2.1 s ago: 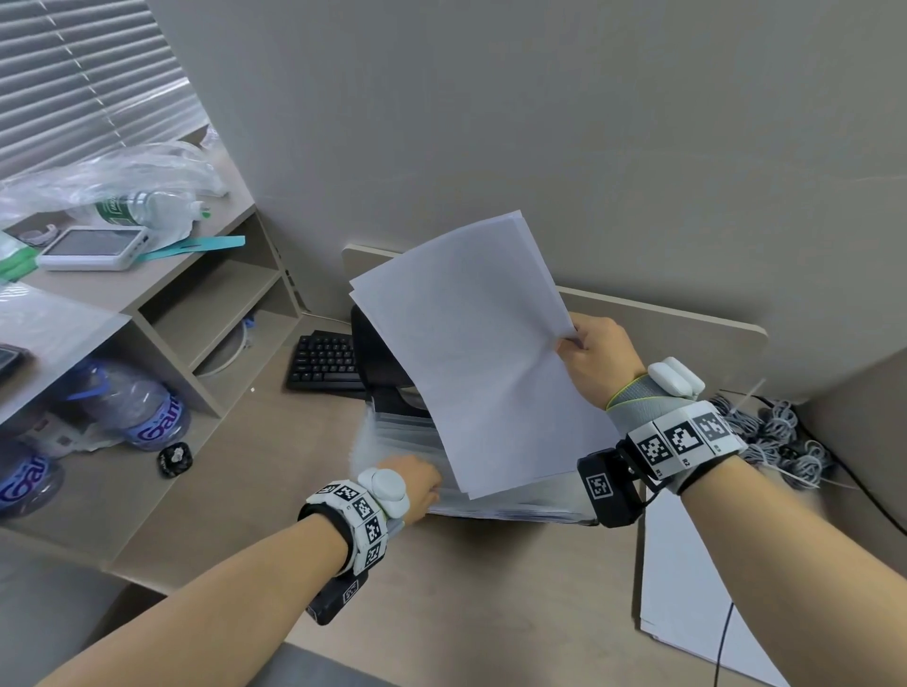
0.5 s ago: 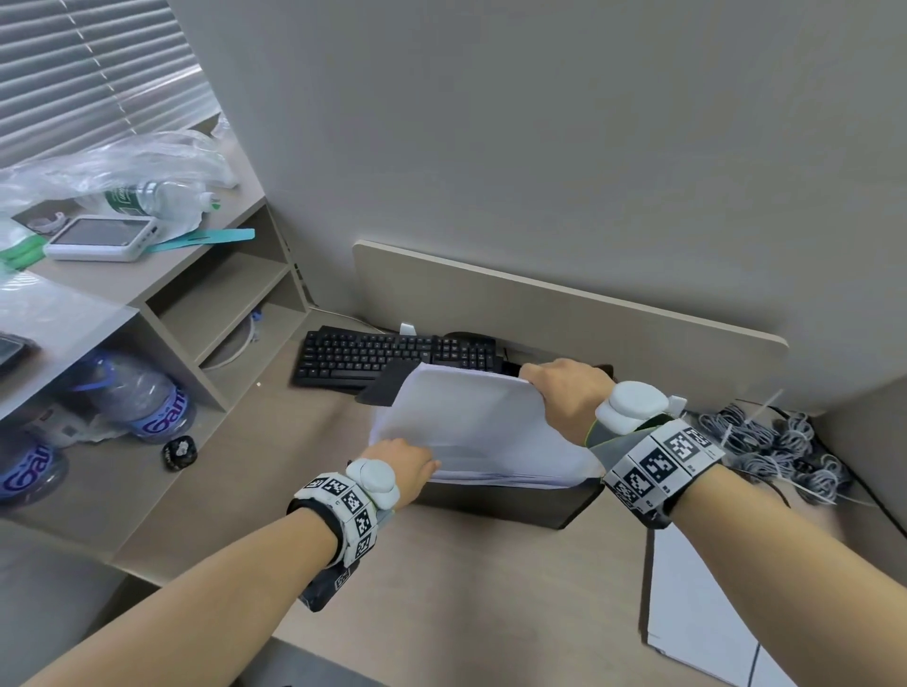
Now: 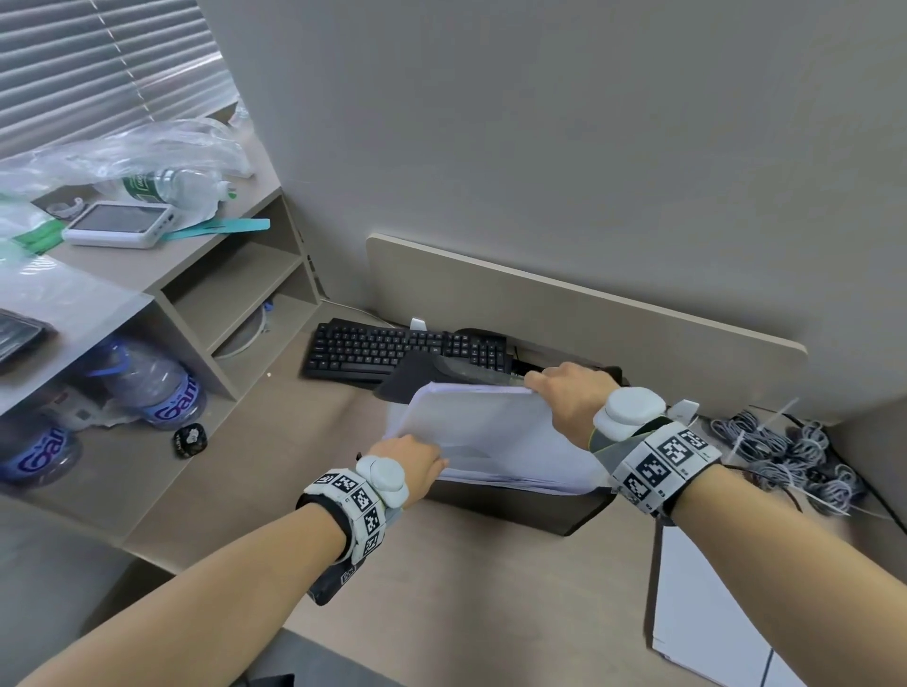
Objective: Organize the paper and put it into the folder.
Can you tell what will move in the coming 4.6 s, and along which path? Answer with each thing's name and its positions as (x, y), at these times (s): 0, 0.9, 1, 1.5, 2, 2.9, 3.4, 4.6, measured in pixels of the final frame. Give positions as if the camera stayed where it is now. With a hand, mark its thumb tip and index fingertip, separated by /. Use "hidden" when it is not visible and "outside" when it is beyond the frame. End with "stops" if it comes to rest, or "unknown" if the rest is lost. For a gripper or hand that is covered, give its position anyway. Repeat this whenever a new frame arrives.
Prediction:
black expanding folder: (489, 493) (479, 501) (469, 518) (446, 557) (415, 535) stops
sheaf of white paper: (489, 432) (494, 465) (494, 465) hidden hidden hidden hidden hidden
sheaf of white paper: (723, 602) (723, 602) (723, 602) (723, 602) (723, 602) (715, 576) (721, 589) (751, 593)
left hand: (440, 457)/(423, 464) (421, 458)/(410, 469) (429, 457)/(404, 472) (433, 501)/(425, 474) (644, 566)/(626, 544) (644, 565)/(634, 562) (667, 547)/(654, 570) (672, 566)/(666, 564)
right hand: (568, 399)/(540, 393) (515, 387)/(527, 396) (520, 398)/(522, 404) (518, 459)/(510, 463) (725, 537)/(721, 536) (809, 621)/(798, 608) (779, 622)/(798, 632) (825, 628)/(829, 627)

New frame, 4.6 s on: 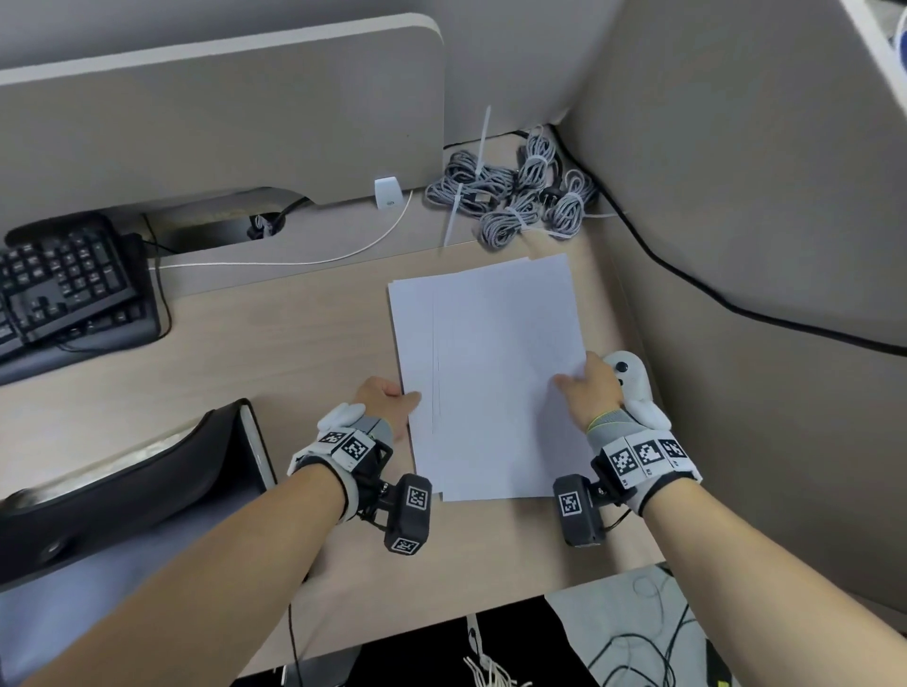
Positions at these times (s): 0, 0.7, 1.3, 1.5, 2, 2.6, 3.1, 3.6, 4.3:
sheaf of white paper: (496, 378) (473, 380) (481, 381) (487, 386) (497, 385) (486, 381) (486, 383) (487, 380) (494, 378)
left hand: (416, 396)/(404, 403) (384, 400)/(381, 393) (441, 410)/(431, 391) (416, 418)/(424, 405) (413, 395)/(396, 406) (396, 389)/(379, 400) (445, 418)/(438, 393) (403, 398)/(417, 386) (394, 380)/(385, 381)
right hand: (562, 376)/(569, 369) (544, 373)/(551, 370) (541, 366)/(546, 360) (537, 370)/(551, 352) (550, 378)/(555, 370) (538, 374)/(540, 362) (535, 374)/(534, 366) (547, 370)/(553, 366) (548, 364)/(557, 353)

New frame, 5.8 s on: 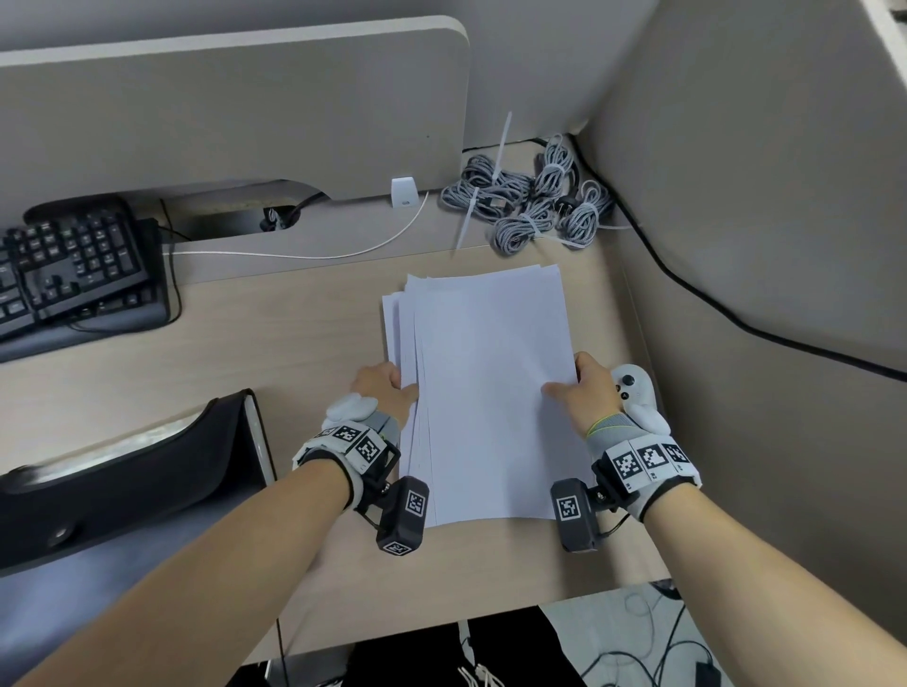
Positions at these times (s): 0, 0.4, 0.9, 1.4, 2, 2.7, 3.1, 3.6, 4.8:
sheaf of white paper: (496, 397) (495, 395) (495, 397) (496, 399) (496, 396) (483, 395) (478, 370) (481, 282) (422, 310)
left hand: (413, 388)/(397, 392) (414, 387)/(397, 388) (422, 386)/(384, 332) (423, 392)/(400, 351) (421, 382)/(404, 386) (447, 363)/(432, 371) (419, 395)/(417, 381) (394, 307)/(390, 309) (364, 376)/(360, 363)
right hand: (551, 385)/(560, 375) (549, 385)/(557, 373) (546, 385)/(554, 375) (547, 385)/(553, 374) (548, 385)/(555, 375) (538, 386)/(542, 376) (522, 377)/(549, 348) (546, 309)/(552, 278) (489, 324)/(480, 300)

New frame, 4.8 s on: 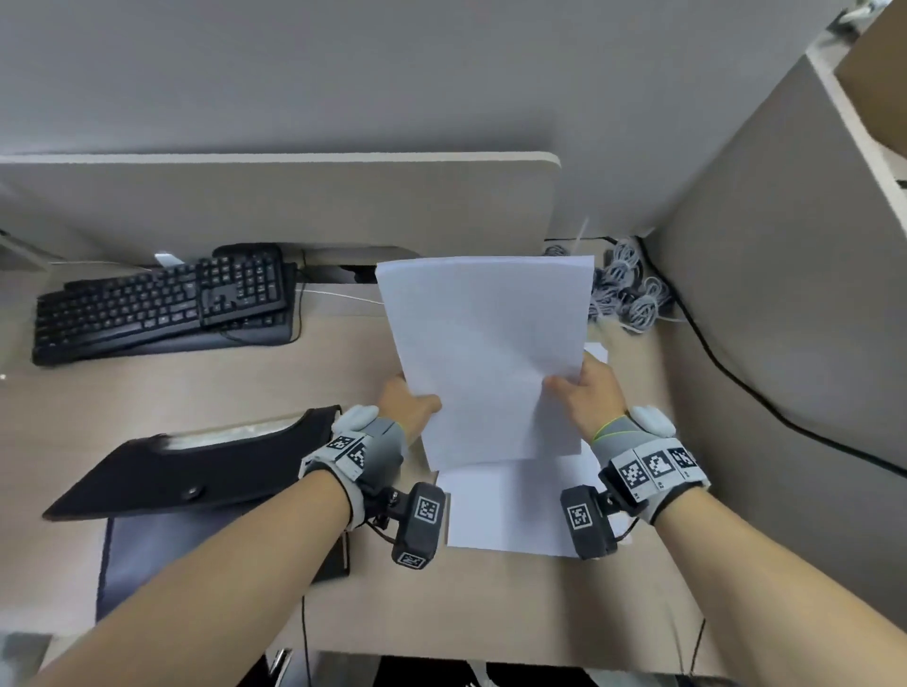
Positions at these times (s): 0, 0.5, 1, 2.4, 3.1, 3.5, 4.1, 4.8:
black expanding folder: (206, 510) (206, 510) (234, 510) (226, 448) (213, 456) (218, 454) (219, 450) (255, 446)
sheaf of white paper: (493, 361) (293, 415) (245, 384) (114, 284) (122, 284) (124, 283) (128, 282) (133, 328)
left hand: (438, 407)/(435, 397) (235, 503)/(228, 525) (137, 449)/(158, 401) (68, 463)/(89, 413) (78, 463)/(62, 445) (73, 462)/(60, 468) (96, 491)/(70, 503) (146, 470)/(140, 453)
right hand: (548, 382)/(542, 361) (345, 405)/(333, 403) (273, 375)/(271, 366) (159, 255)/(146, 245) (175, 265)/(161, 254) (176, 266)/(164, 253) (181, 266)/(168, 252) (176, 288)/(161, 284)

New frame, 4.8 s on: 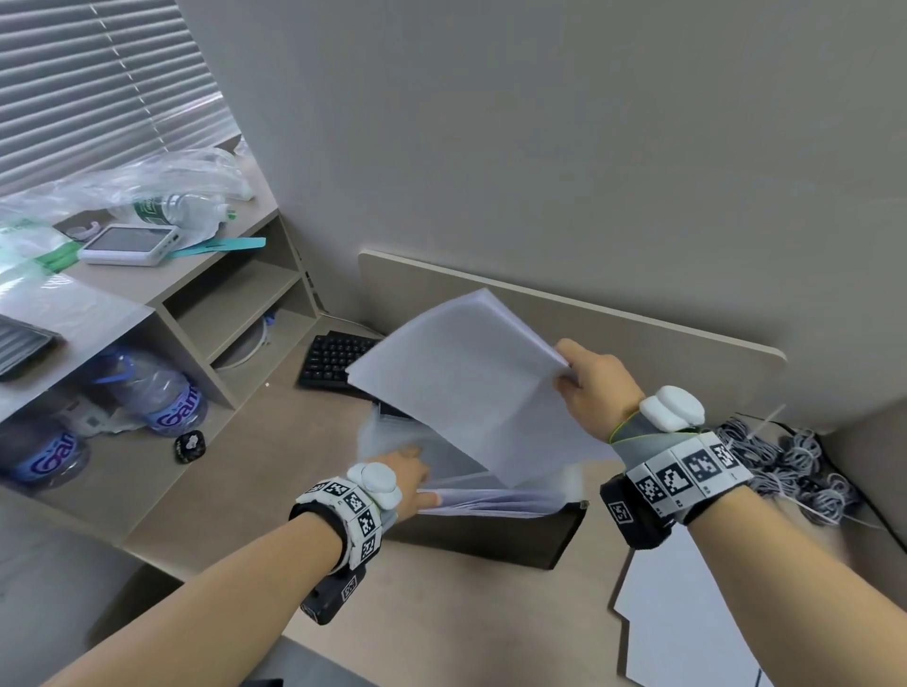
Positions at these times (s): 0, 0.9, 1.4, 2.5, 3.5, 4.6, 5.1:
black expanding folder: (475, 507) (469, 528) (465, 538) (450, 511) (418, 540) (496, 539) (496, 539)
sheaf of white paper: (479, 390) (470, 455) (466, 466) (453, 473) hidden hidden hidden
sheaf of white paper: (692, 616) (692, 616) (692, 616) (692, 616) (692, 616) (718, 591) (704, 594)
left hand: (437, 496)/(418, 480) (429, 488)/(403, 493) (412, 506)/(418, 506) (404, 514)/(406, 517) (402, 503)/(397, 478) (641, 560)/(614, 542) (609, 569)/(612, 563)
right hand: (563, 379)/(560, 374) (539, 427)/(522, 420) (536, 442)/(518, 434) (492, 434)/(504, 411) (502, 465)/(486, 460) (800, 640)/(770, 607) (809, 663)/(776, 626)

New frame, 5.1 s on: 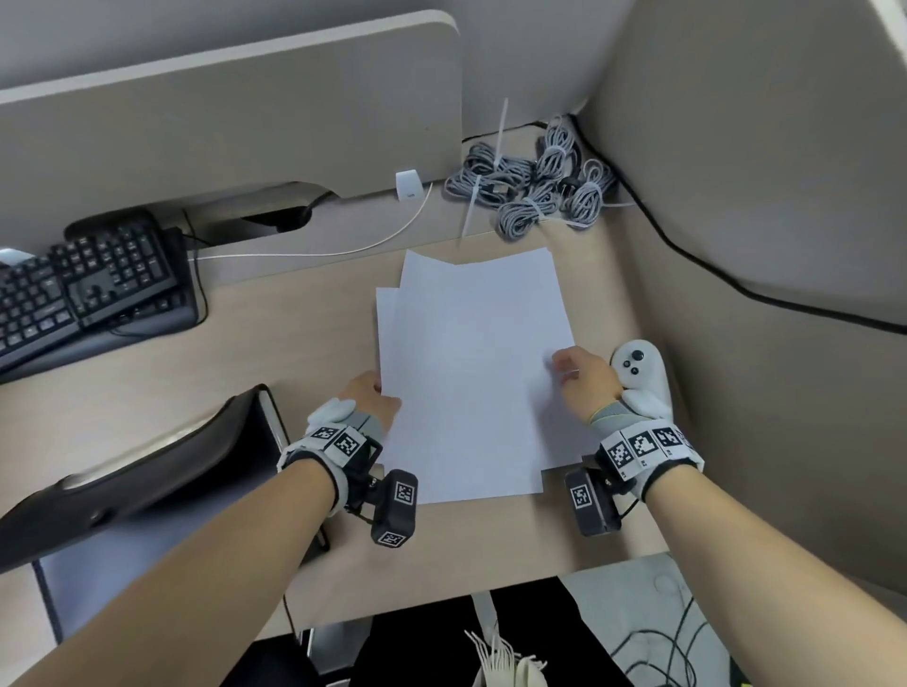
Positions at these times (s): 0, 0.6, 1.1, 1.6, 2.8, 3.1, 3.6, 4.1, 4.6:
sheaf of white paper: (476, 377) (475, 379) (501, 381) (527, 383) (508, 357) (520, 375) (522, 381) (510, 380) (512, 360)
left hand: (386, 405)/(381, 402) (404, 401)/(392, 398) (427, 392)/(438, 397) (454, 389)/(423, 379) (454, 402)/(445, 394) (431, 387)/(437, 385) (435, 388)/(431, 392) (458, 375)/(453, 375) (467, 392)/(464, 384)
right hand: (577, 383)/(550, 362) (536, 378)/(543, 372) (559, 389)/(561, 384) (592, 381)/(594, 367) (567, 361)/(573, 354) (593, 369)/(597, 331) (585, 377)/(586, 365) (574, 373)/(577, 366) (571, 363)/(579, 352)

